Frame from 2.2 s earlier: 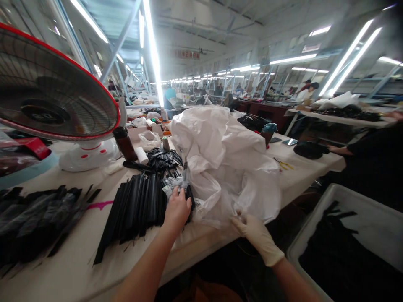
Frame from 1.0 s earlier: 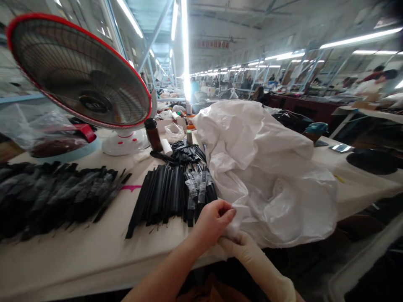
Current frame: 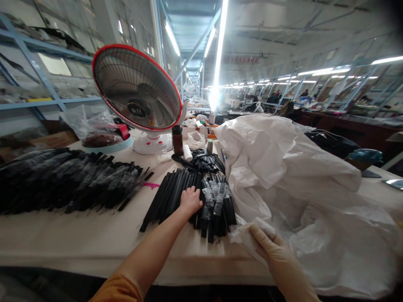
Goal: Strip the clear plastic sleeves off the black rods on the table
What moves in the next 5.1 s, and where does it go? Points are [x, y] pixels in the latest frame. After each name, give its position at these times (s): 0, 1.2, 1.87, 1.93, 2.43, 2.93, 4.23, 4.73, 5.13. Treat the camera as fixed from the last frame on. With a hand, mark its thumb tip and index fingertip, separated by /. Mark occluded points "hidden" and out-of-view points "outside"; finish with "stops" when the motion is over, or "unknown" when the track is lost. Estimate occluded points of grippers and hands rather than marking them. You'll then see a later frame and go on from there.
black rod: hidden hidden hidden hidden [199, 190] [193, 190] [200, 214] [200, 211] [200, 209]
bunch of sleeved black rods: [216, 204] [214, 197] [217, 195] [217, 195] [223, 196] stops
small bunch of clear plastic sleeves: [253, 233] [229, 196] [234, 195] [234, 195] [229, 195] [236, 191] [238, 190] [225, 201] [228, 201]
left hand: [202, 199]/[199, 191] [211, 201]/[211, 200] [215, 204]/[216, 205] [215, 205]/[217, 207] [201, 199]/[198, 193] [196, 197]/[192, 194] [213, 219]/[207, 223] [210, 214]/[205, 219] [209, 207]/[206, 213]
right hand: [251, 226]/[246, 225] [218, 199]/[219, 205] [221, 195]/[217, 195] [221, 196]/[217, 195] [217, 197]/[216, 203] [234, 189]/[230, 190] [214, 204]/[213, 212] [220, 198]/[219, 210] [222, 196]/[220, 209]

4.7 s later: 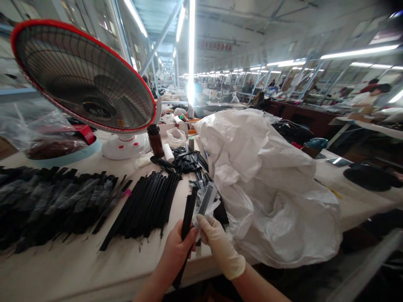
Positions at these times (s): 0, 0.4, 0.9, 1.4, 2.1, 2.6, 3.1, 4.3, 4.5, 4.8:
black rod: [199, 218] [198, 216] [200, 206] stops
black rod: hidden hidden hidden [209, 228] [205, 216] [205, 213] [186, 197] [179, 203] stops
black rod: [186, 225] [186, 220] [177, 222] [196, 232] [188, 224] [189, 225] hidden [214, 229] [216, 230] [219, 227]
small bunch of clear plastic sleeves: [210, 210] [213, 208] [220, 205] [228, 198] [221, 212] [214, 221] [262, 222] [230, 212] [229, 208] [233, 208]
left hand: [197, 228]/[191, 231] [195, 217]/[192, 222] [187, 205]/[186, 208] [204, 243]/[204, 249] [200, 227]/[194, 234] [198, 221]/[195, 230] [193, 205]/[190, 209] [219, 229]/[220, 243] [222, 234]/[223, 249] [225, 234]/[225, 253]
right hand: [205, 208]/[205, 219] [207, 205]/[206, 217] [219, 203]/[216, 210] [228, 191]/[227, 199] [206, 217]/[206, 218] [207, 215]/[198, 220] [260, 214]/[267, 228] [233, 203]/[228, 212] [231, 202]/[226, 209] [228, 209]/[225, 215]

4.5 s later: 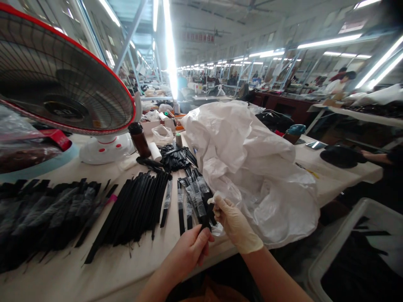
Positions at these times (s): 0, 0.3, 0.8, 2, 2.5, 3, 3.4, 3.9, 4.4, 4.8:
black rod: [204, 226] [206, 223] [204, 229] [203, 209] [200, 217] [187, 214] [191, 218] [187, 224] [188, 212] [189, 212]
small bunch of clear plastic sleeves: [216, 203] [220, 202] [220, 209] [207, 226] [219, 212] [213, 204] [216, 206] [238, 191] [231, 197] [217, 205]
left hand: [210, 229]/[213, 244] [213, 229]/[214, 248] [212, 229]/[214, 250] [198, 227]/[198, 237] [200, 232]/[201, 231] [194, 211]/[195, 216] [200, 213]/[198, 221] [197, 217]/[193, 230] [194, 175]/[195, 174] [176, 207]/[172, 204]
right hand: [217, 196]/[214, 204] [214, 204]/[212, 211] [208, 217]/[211, 221] [198, 214]/[186, 216] [216, 195]/[208, 207] [209, 205]/[212, 212] [213, 201]/[214, 207] [234, 185]/[237, 193] [227, 200]/[226, 193] [219, 204]/[216, 200]

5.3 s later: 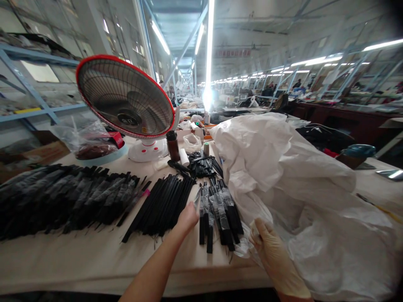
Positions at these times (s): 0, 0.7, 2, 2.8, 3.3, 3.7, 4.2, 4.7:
black rod: hidden hidden outside outside [268, 277] [247, 273] [220, 239] [226, 242]
small bunch of clear plastic sleeves: [251, 233] [248, 226] hidden outside outside [299, 276] hidden hidden
left hand: [198, 209]/[195, 205] [205, 201]/[204, 202] [261, 241]/[259, 241] outside outside outside [201, 258]/[206, 256] [218, 260]/[216, 272]
right hand: [255, 219]/[256, 228] [249, 220]/[244, 218] unknown

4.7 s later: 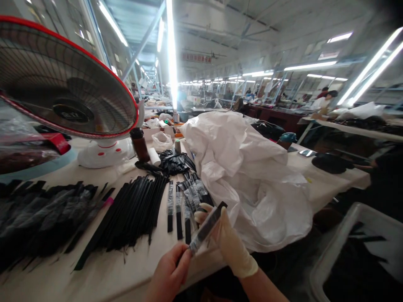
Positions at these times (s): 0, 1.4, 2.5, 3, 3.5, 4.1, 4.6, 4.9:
black rod: [203, 233] [173, 204] stops
large bunch of clear plastic sleeves: hidden hidden [246, 195] [255, 205] [257, 210] [251, 209] [241, 208] [243, 206]
right hand: [211, 216]/[196, 214] [245, 174]/[247, 173] [248, 191]/[242, 194] [257, 194]/[250, 198] [251, 197]/[248, 200] [246, 199]/[242, 198] [244, 201]/[237, 201] [246, 199]/[240, 197]

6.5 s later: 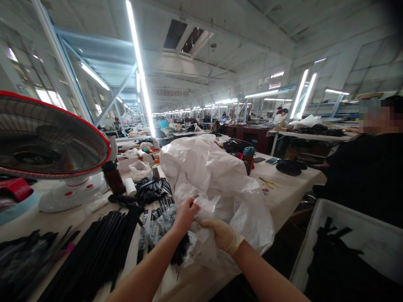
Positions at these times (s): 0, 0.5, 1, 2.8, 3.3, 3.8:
large bunch of clear plastic sleeves: [203, 225] [209, 230] [203, 237] [185, 237] [181, 249] [240, 195]
left hand: [197, 203]/[198, 204] [212, 223]/[213, 228] [198, 203]/[201, 204] [158, 209]/[160, 215] [173, 213]/[172, 224] [142, 227]/[141, 225]
right hand: [198, 223]/[195, 221] [207, 236]/[206, 238] [208, 246]/[209, 264] [183, 238]/[181, 241] [166, 261]/[168, 262] [231, 201]/[235, 220]

